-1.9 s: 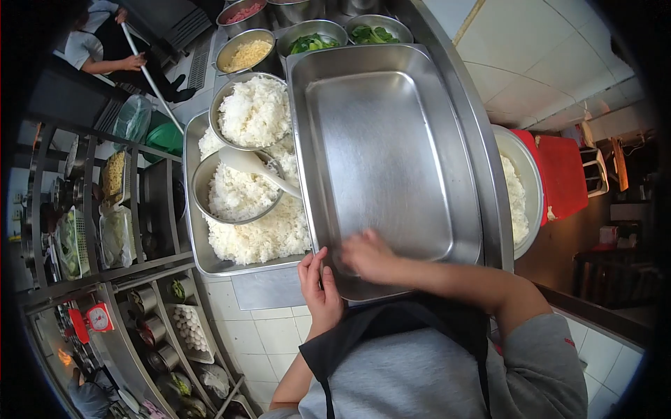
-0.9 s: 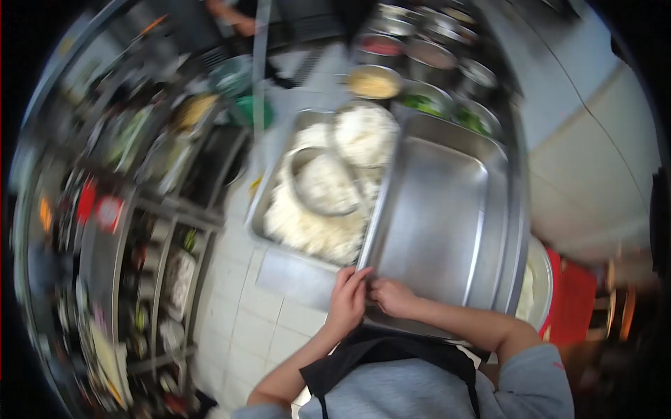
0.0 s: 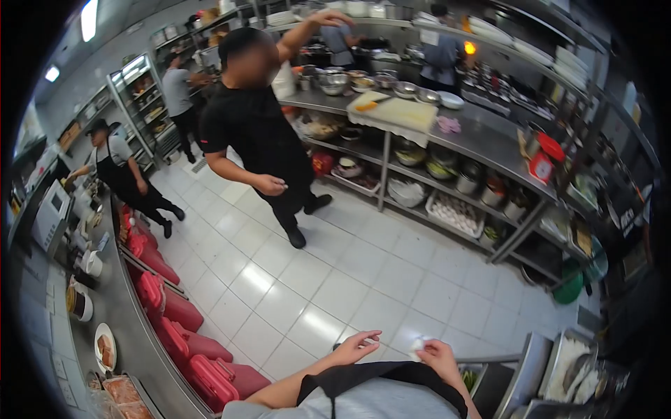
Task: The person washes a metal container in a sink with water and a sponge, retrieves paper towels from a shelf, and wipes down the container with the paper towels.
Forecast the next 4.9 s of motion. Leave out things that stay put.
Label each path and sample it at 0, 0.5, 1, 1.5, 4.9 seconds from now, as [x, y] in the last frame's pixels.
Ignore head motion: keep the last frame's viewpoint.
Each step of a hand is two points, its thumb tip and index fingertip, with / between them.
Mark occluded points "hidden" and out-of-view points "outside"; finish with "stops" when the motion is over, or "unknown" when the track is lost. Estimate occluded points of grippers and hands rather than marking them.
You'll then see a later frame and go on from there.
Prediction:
small crumpled paper wad: [417, 345] [306, 271] [240, 334] [224, 187] hidden
left hand: [376, 347]/[380, 334] [307, 284]/[305, 284] [248, 328]/[246, 336] [227, 188]/[226, 193] [312, 78]/[316, 81]
right hand: [418, 353]/[420, 348] [341, 270]/[340, 262] [272, 200]/[267, 198] [285, 138]/[285, 138] outside

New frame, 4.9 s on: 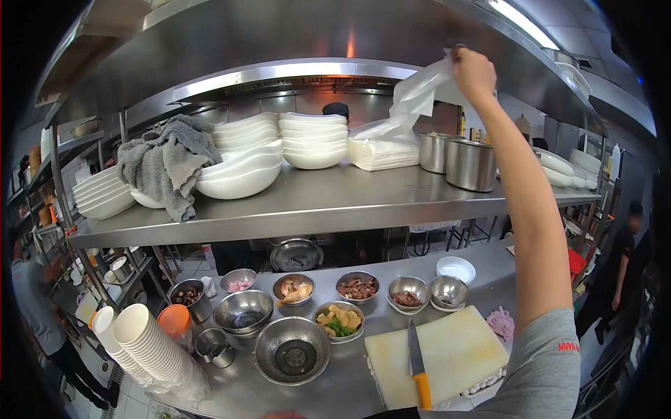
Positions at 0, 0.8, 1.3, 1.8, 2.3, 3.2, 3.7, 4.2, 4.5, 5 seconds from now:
white paper towel: [404, 113] [607, 220] outside hidden hidden hidden hidden hidden hidden hidden
white paper towel: [428, 80] [551, 185] [622, 286] [631, 290] [633, 291] [634, 295] hidden hidden hidden hidden
left hand: outside/[304, 417] [582, 146]/[580, 135] [627, 249]/[628, 246] [621, 273]/[623, 273] [632, 275]/[629, 274] [633, 278]/[633, 274] unknown
right hand: [457, 58]/[454, 55] [627, 231]/[625, 229] outside unknown

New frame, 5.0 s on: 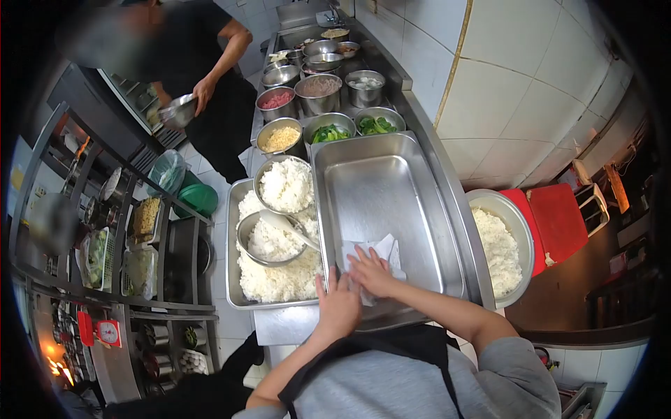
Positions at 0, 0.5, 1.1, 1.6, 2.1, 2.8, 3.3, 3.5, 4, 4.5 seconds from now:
white paper towel: [375, 262] [374, 169] [393, 171] [402, 192] [434, 268] [339, 275] [364, 321] [344, 184] [350, 192] [337, 175]
left hand: [354, 301]/[357, 278] [346, 289]/[350, 268] [341, 295]/[353, 273] [339, 292]/[351, 274] [337, 294]/[350, 274] [322, 288]/[326, 266] [323, 282]/[316, 254] [341, 286]/[324, 257] [333, 290]/[325, 256] [333, 291]/[329, 256]
right hand: [351, 277]/[351, 258] [367, 178]/[358, 167] [383, 177]/[381, 164] [399, 203]/[397, 190] [436, 276]/[432, 253] [329, 254]/[325, 258] [357, 318]/[358, 320] [342, 177]/[339, 179] [355, 185]/[348, 187] [325, 182]/[325, 176]

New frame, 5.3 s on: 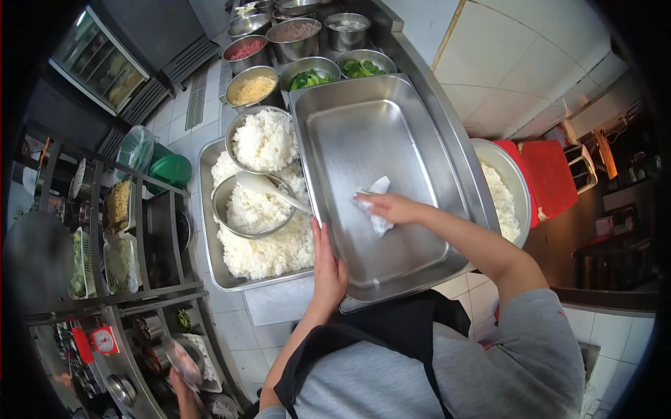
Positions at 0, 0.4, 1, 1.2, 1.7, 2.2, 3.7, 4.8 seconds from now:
white paper towel: [375, 205] [369, 275] [375, 295] [414, 264] [427, 113] [438, 269] [275, 303] hidden
left hand: [333, 260]/[324, 223] [335, 259]/[327, 223] [333, 260]/[329, 224] [333, 259]/[329, 225] [360, 283]/[353, 257] [361, 287]/[351, 258] [225, 322]/[228, 309] [281, 319]/[292, 309]
right hand: [368, 218]/[357, 208] [377, 291]/[361, 294] [379, 298]/[364, 297] [412, 269]/[406, 267] [419, 144]/[417, 141] [441, 275]/[440, 271] [283, 309]/[279, 297] [441, 281]/[446, 279]

